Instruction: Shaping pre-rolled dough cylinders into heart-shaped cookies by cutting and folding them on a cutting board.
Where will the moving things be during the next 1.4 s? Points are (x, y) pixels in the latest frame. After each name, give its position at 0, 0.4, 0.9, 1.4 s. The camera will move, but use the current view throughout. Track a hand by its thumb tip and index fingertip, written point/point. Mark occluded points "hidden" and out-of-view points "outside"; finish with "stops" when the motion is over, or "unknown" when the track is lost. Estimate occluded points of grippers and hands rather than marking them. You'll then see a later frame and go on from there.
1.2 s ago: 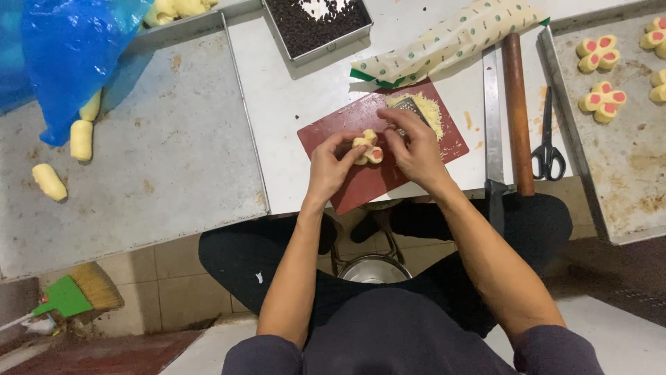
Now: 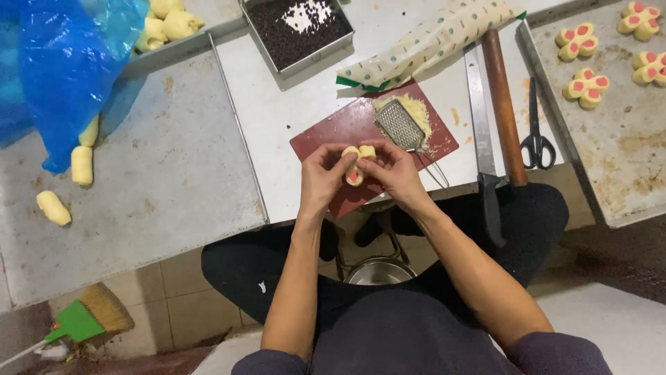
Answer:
flower-shaped dough piece with pink centers: (357, 164) (374, 173) (383, 175) (387, 172)
left hand: (358, 154)/(351, 145) (365, 167)/(368, 161) (382, 177)/(371, 156) (388, 173)/(374, 155)
right hand: (355, 167)/(360, 144) (375, 172)/(383, 145) (393, 172)/(397, 157) (394, 181)/(398, 164)

